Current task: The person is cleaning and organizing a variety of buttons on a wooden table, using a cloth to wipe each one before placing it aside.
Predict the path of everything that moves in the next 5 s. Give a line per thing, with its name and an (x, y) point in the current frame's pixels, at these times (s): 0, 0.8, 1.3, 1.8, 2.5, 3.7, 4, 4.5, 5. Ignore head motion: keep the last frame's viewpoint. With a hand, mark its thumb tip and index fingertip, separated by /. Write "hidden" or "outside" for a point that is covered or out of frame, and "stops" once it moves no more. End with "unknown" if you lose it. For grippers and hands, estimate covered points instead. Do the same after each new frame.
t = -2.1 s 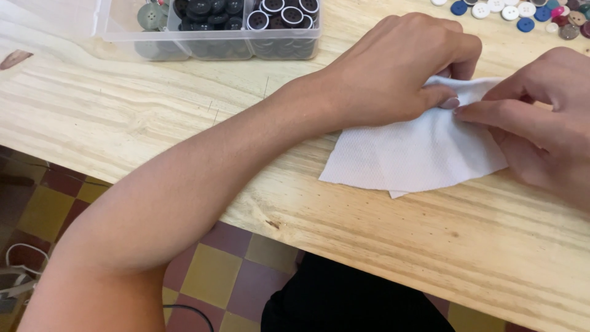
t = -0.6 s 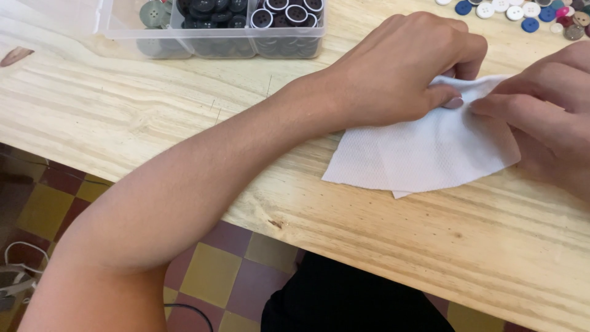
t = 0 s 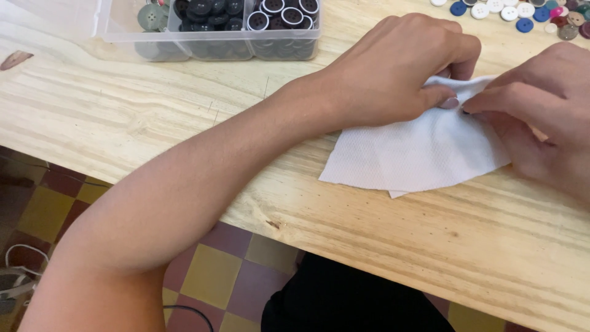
black button: (466, 112) (472, 110) (463, 114) (462, 112) (475, 106) (474, 102) (475, 100) (479, 100) (462, 106)
right hand: (484, 102)/(469, 102) (480, 102)/(476, 101) (472, 110)/(473, 100) (481, 103)/(465, 102) (495, 89)/(479, 96) (473, 99)/(480, 92) (479, 99)/(472, 89) (495, 86)/(485, 89) (473, 102)/(468, 95)

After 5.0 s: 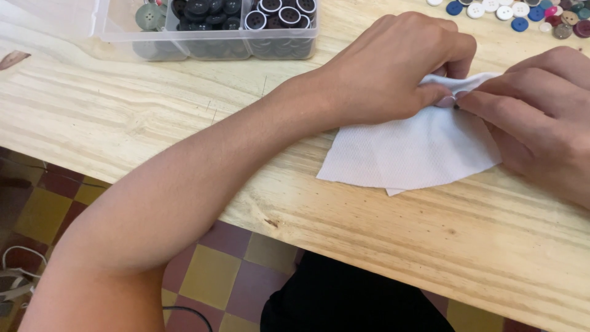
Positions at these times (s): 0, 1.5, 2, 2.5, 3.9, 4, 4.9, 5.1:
white cloth: (415, 147) (418, 146) (419, 147) (420, 145) (382, 131) (379, 127) (431, 121) (440, 120)
black button: (457, 104) (463, 106) (466, 99) (464, 107) outside stops
left hand: (450, 98)/(450, 80) (449, 99)/(448, 80) (450, 101)/(448, 81) (450, 100)/(450, 81) (395, 84)/(397, 71) (395, 80)/(397, 68) (463, 62)/(458, 52) (471, 63)/(466, 56)
right hand: (468, 100)/(463, 94) (475, 94)/(473, 98) (477, 89)/(467, 90) (473, 94)/(474, 100) outside/(584, 27) outside outside outside

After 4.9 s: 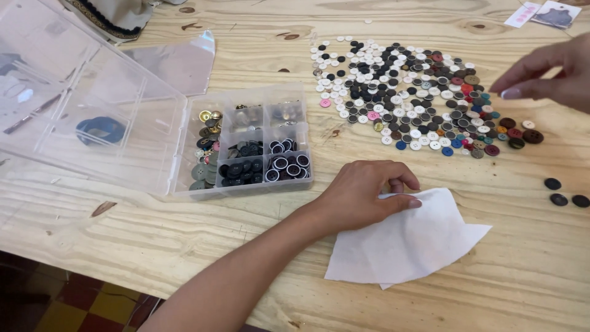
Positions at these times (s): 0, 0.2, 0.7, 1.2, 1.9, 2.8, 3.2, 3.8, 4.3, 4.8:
white cloth: (407, 240) (414, 239) (409, 235) (410, 235) (410, 233) (401, 247) (403, 246) (417, 256) (422, 264) (423, 254)
dark round button: hidden hidden (417, 100) (423, 107) (435, 121) (428, 215) hidden hidden hidden hidden
left hand: (417, 201)/(414, 190) (423, 201)/(421, 192) (417, 199)/(415, 191) (416, 199)/(414, 193) (405, 193)/(417, 184) (423, 217)/(422, 191) (418, 204)/(419, 193) (429, 211)/(418, 218) (424, 218)/(412, 223) (429, 215)/(415, 216)
right hand: (503, 94)/(493, 89) (474, 78)/(459, 82) (435, 95)/(418, 96) (446, 85)/(427, 73) (431, 118)/(427, 105) (440, 224)/(432, 216) (432, 216)/(434, 198) (445, 208)/(445, 194) (442, 206)/(445, 201) (454, 206)/(443, 197)

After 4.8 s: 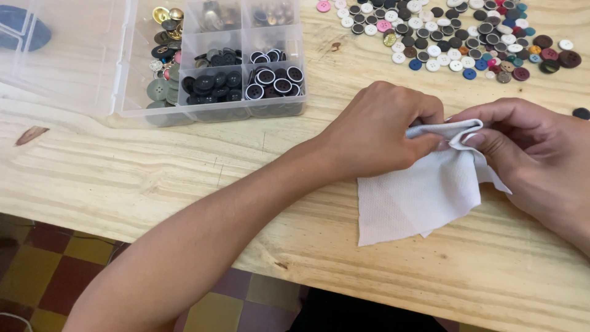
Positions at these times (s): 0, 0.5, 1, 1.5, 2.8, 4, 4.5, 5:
white cloth: (426, 186) (416, 193) (415, 192) (427, 187) (425, 176) (416, 184) (413, 189) (417, 191)
left hand: (440, 141)/(424, 143) (441, 147)/(425, 147) (432, 144)/(437, 148) (443, 141)/(442, 143) (444, 134)/(448, 136) (440, 140)/(443, 139) (439, 145)/(435, 147) (442, 147)/(439, 148)
right hand: (468, 131)/(456, 122) (455, 140)/(454, 127) (458, 146)/(469, 135) (463, 142)/(471, 127) (471, 140)/(476, 125) (471, 132)/(458, 131) (460, 140)/(453, 123) (466, 131)/(459, 122)

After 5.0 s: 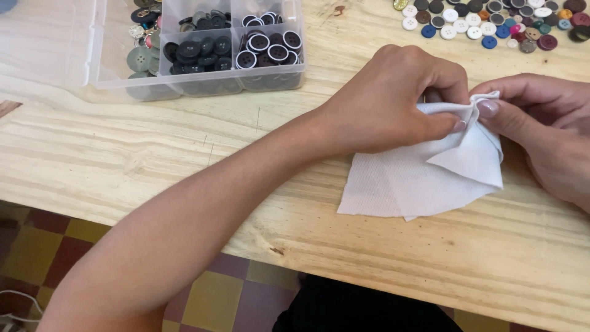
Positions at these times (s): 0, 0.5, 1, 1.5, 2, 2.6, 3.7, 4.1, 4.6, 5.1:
white cloth: (426, 171) (431, 170) (429, 161) (430, 158) (425, 158) (426, 158) (429, 159) (424, 162) (423, 163) (431, 157)
left hand: (459, 120)/(455, 123) (463, 121)/(457, 121) (460, 112)/(451, 112) (460, 111)/(453, 110) (458, 112)/(449, 109) (455, 111)/(447, 110) (459, 115)/(449, 111) (457, 117)/(450, 118) (459, 119)/(454, 118) (460, 114)/(446, 110)
right hand: (482, 105)/(475, 96) (485, 110)/(489, 99) (483, 112)/(487, 91) (484, 110)/(483, 89) (484, 101)/(484, 90) (476, 116)/(481, 99) (486, 113)/(487, 102) (483, 96)/(477, 100) (480, 103)/(478, 99) (488, 104)/(484, 91)

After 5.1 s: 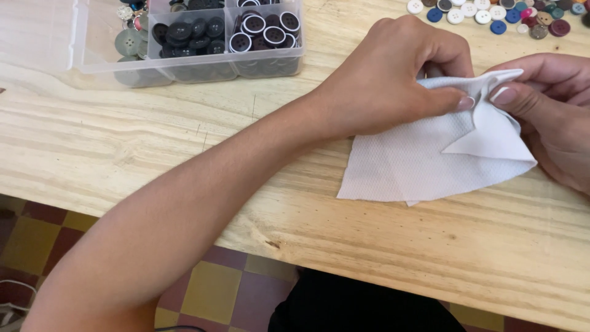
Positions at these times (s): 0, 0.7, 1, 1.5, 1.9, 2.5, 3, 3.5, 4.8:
white cloth: (435, 148) (424, 156) (421, 161) (416, 165) (418, 164) (419, 150) (419, 139) (417, 141) (410, 154)
left hand: (468, 102)/(453, 98) (461, 113)/(458, 109) (456, 117)/(458, 120) (448, 117)/(455, 123) (458, 119)/(458, 119) (463, 104)/(460, 105) (463, 87)/(453, 87) (464, 91)/(454, 91) (504, 121)/(435, 104)
right hand: (496, 93)/(492, 79) (481, 105)/(475, 89) (483, 98)/(477, 108) (479, 105)/(491, 114) (479, 109)/(470, 88) (485, 102)/(482, 84) (490, 91)/(513, 69) (481, 102)/(503, 69) (476, 102)/(505, 54)

